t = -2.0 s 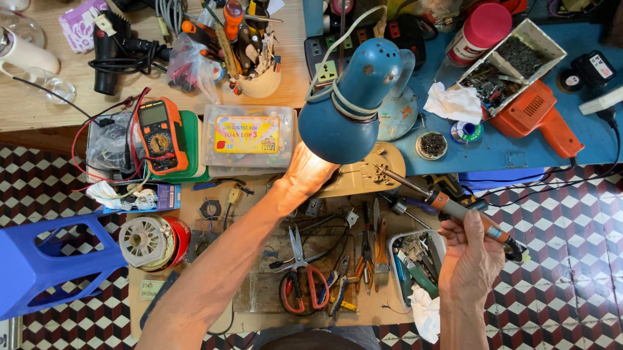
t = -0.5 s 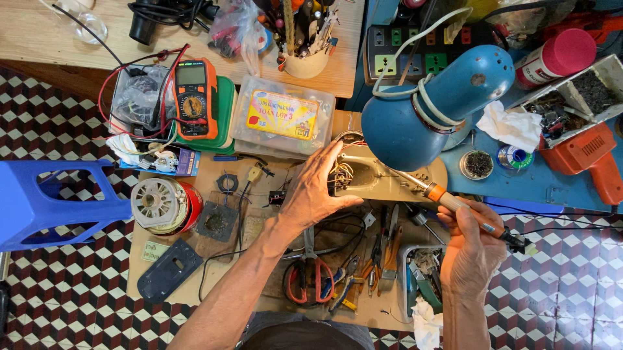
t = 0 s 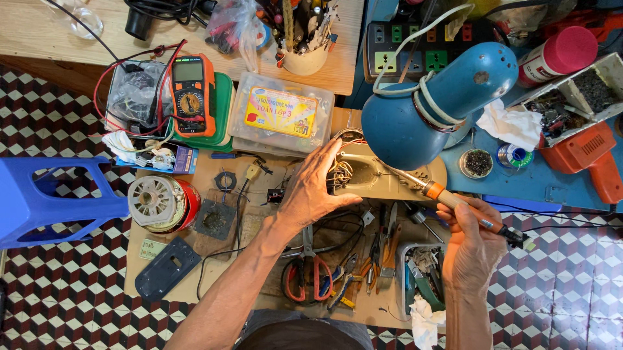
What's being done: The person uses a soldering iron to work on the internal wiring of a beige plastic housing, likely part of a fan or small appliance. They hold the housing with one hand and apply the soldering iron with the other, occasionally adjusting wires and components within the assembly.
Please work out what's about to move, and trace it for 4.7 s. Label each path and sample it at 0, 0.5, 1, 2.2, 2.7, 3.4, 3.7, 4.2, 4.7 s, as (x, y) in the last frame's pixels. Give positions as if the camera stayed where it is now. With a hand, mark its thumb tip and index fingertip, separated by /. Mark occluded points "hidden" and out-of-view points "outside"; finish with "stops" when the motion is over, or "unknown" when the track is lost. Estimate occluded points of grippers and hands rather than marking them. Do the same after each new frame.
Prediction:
soldering iron with orange collar: (454, 202) (452, 200) (453, 197) (455, 196) (462, 197) (457, 196) stops
right hand: (464, 206)/(469, 199) (463, 207)/(469, 198) (465, 206)/(474, 196) (467, 206)/(474, 196) (477, 206)/(482, 198) (471, 204)/(478, 194) (471, 203)/(476, 195) (480, 197)/(485, 192) (474, 200)/(481, 190)

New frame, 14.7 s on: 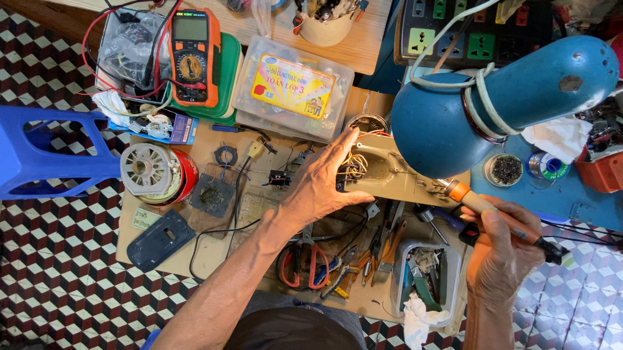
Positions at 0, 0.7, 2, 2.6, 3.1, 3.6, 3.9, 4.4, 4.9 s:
soldering iron with orange collar: (475, 202) (476, 202) (488, 187) (495, 179) (500, 176) (495, 171) (495, 167) stops
right hand: (492, 213)/(499, 209) (491, 213)/(498, 207) (507, 189)/(501, 190) (515, 180)/(510, 182) (521, 177)/(516, 177) (515, 169)/(508, 172) (516, 164)/(508, 168) stops

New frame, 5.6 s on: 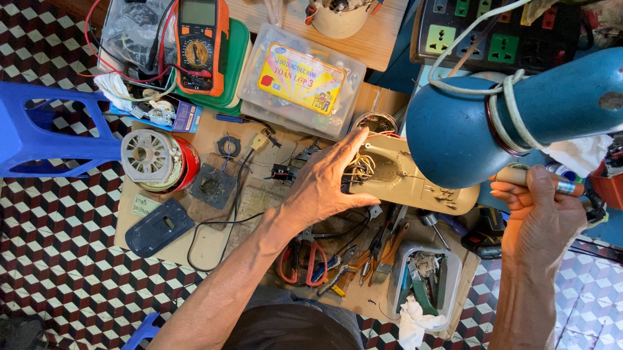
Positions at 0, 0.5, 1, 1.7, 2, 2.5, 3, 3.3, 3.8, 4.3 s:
soldering iron with orange collar: (512, 176) (514, 175) (514, 191) (506, 191) (501, 189) (508, 188) (511, 191) (496, 194) (501, 196) (501, 200)
right hand: (534, 173)/(524, 179) (531, 172)/(519, 177) (534, 191)/(528, 194) (528, 197)/(525, 196) (524, 191)/(520, 193) (529, 188)/(521, 193) (535, 188)/(523, 195) (524, 187)/(513, 201) (532, 191)/(522, 201) (534, 193)/(522, 202)

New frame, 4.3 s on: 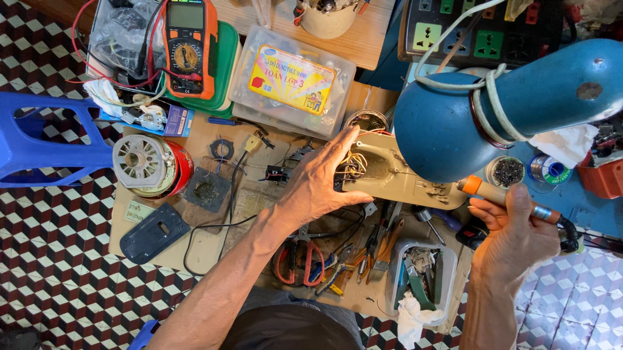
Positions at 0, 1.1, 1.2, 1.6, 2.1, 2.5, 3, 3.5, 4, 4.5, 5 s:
soldering iron with orange collar: (493, 193) (491, 199) (492, 197) (492, 197) (491, 195) (488, 204) (480, 208) stops
right hand: (524, 186)/(513, 195) (519, 193)/(509, 201) (521, 192)/(512, 202) (520, 193)/(513, 199) (517, 192)/(509, 205) (506, 213)/(510, 214) (495, 218)/(505, 212) (501, 221)/(511, 215) (495, 216)/(505, 209) stops

